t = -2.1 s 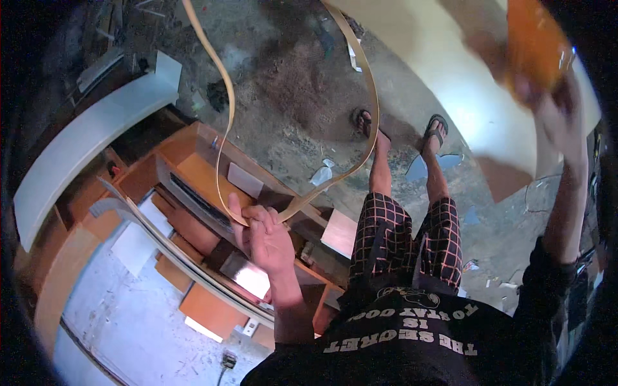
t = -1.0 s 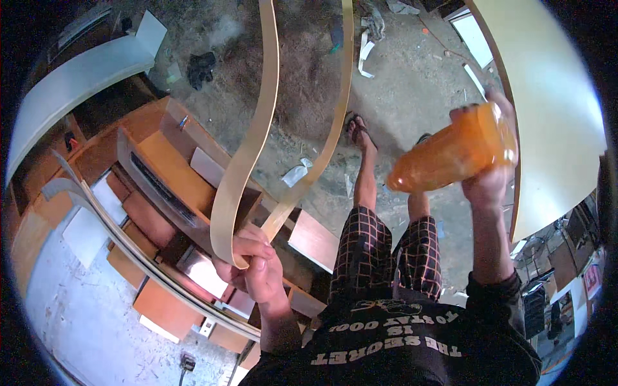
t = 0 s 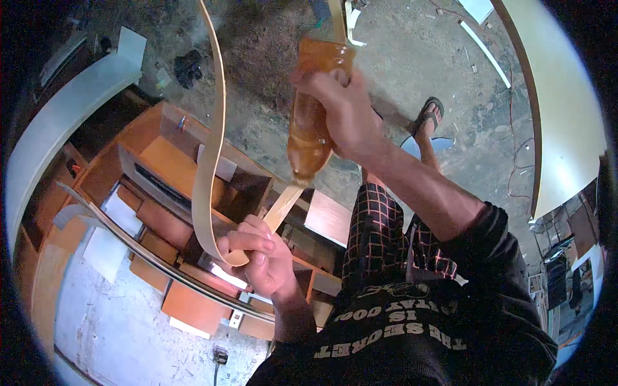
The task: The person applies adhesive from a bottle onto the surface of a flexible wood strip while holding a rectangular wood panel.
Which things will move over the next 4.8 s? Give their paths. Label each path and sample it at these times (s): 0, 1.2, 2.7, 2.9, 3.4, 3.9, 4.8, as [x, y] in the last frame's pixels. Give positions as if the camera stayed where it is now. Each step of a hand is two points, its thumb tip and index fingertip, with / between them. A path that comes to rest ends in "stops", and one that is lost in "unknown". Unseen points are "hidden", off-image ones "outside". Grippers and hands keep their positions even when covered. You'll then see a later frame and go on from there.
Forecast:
orange adhesive bottle: [315, 111] [313, 89] hidden hidden hidden hidden hidden
flexible wood edging strip: [280, 210] [274, 201] [240, 200] [281, 195] [347, 158] [367, 173] [385, 155]
left hand: [255, 251]/[239, 244] [267, 236]/[251, 231] [276, 226]/[262, 207] [313, 214]/[314, 207] [379, 176]/[381, 167] [395, 197]/[391, 178] [412, 185]/[414, 172]
right hand: [309, 71]/[299, 69] [312, 57]/[303, 59] unknown

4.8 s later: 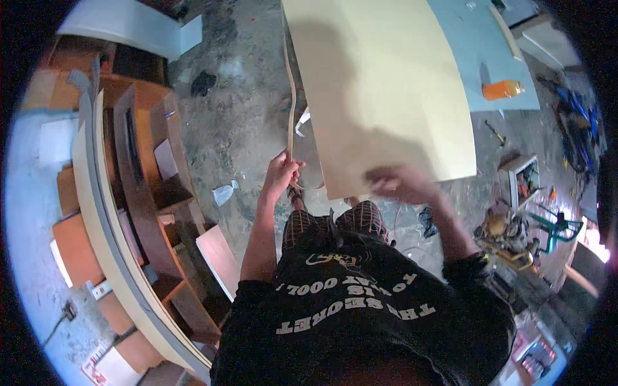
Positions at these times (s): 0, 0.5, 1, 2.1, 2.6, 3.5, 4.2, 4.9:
flexible wood edging strip: [291, 145] [271, 146] [272, 143] [326, 176] [332, 178] [329, 145] [314, 141] [307, 146]
left hand: [296, 163]/[300, 161] [275, 160]/[280, 151] [277, 158]/[279, 146] [324, 158]/[330, 159] [332, 157]/[338, 157] [322, 116]/[323, 115] [308, 116]/[314, 116] [302, 117]/[309, 116]
right hand: [377, 192]/[369, 177] [327, 182]/[315, 184] [333, 191]/[324, 189] [363, 222]/[357, 221] [366, 220]/[359, 220] [376, 216]/[370, 213] [374, 219]/[368, 216] [380, 213]/[374, 211]

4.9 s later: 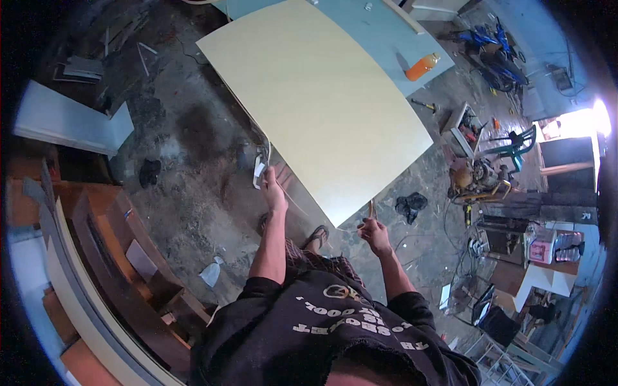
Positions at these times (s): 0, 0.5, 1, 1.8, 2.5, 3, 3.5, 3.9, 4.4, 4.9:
flexible wood edging strip: [282, 190] [287, 195] [280, 203] [269, 176] [276, 171] [282, 174] [283, 174] [279, 174] [273, 184] [262, 186]
left hand: [269, 165]/[273, 162] [263, 169]/[270, 162] [261, 171]/[266, 168] [267, 182]/[274, 181] [258, 136]/[263, 140] [263, 144]/[266, 141] [260, 145]/[265, 140] [258, 146]/[266, 141] [275, 157]/[278, 155] [263, 151]/[265, 156]
right hand: [370, 217]/[364, 219] [365, 207]/[358, 210] [359, 209]/[358, 206] [366, 202]/[367, 206] [367, 203]/[368, 204] [372, 203]/[368, 198] [371, 202]/[370, 202] [371, 202]/[369, 203] [375, 203]/[364, 202] [358, 212]/[359, 213]

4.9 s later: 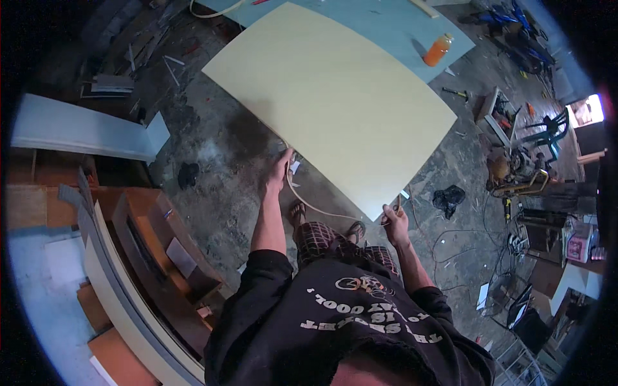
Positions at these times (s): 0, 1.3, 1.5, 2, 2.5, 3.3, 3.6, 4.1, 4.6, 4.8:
flexible wood edging strip: [291, 183] [314, 187] [316, 189] [319, 192] [320, 169] [324, 166] [314, 161] [316, 162] [315, 162] [314, 168]
left hand: [290, 150]/[293, 154] [308, 146]/[309, 148] [310, 146]/[311, 148] [308, 153]/[311, 153] [266, 118]/[270, 114] [300, 144]/[301, 142] [249, 120]/[246, 119] [253, 109]/[254, 110] [273, 121]/[274, 121] [279, 127]/[282, 127]
right hand: [387, 207]/[388, 209] [398, 199]/[398, 205] [399, 200]/[399, 206] [400, 199]/[398, 205] [408, 205]/[407, 206] [406, 203]/[405, 205] [407, 203]/[406, 207] [407, 207]/[406, 214] [402, 202]/[401, 207] [402, 203]/[400, 211]

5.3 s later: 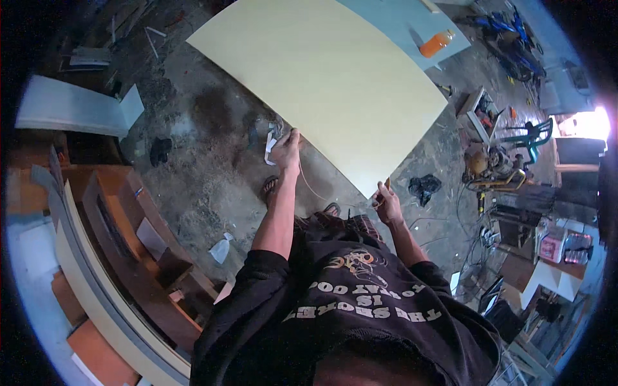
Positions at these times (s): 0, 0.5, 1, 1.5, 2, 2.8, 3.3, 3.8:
flexible wood edging strip: [303, 176] [318, 188] [337, 195] [356, 192] [359, 197] [353, 186] [359, 194] [318, 151]
left hand: [295, 131]/[295, 129] [303, 142]/[303, 141] [320, 155]/[323, 157] [347, 177]/[347, 179] [349, 176]/[348, 179] [362, 191]/[359, 191] [350, 188]/[350, 192] [291, 128]/[295, 130]
right hand: [383, 183]/[378, 190] [375, 186]/[376, 189] [375, 186]/[377, 188] [377, 183]/[379, 187] [376, 183]/[380, 188] [376, 184]/[376, 185] [419, 185]/[416, 183] [381, 246]/[384, 249]

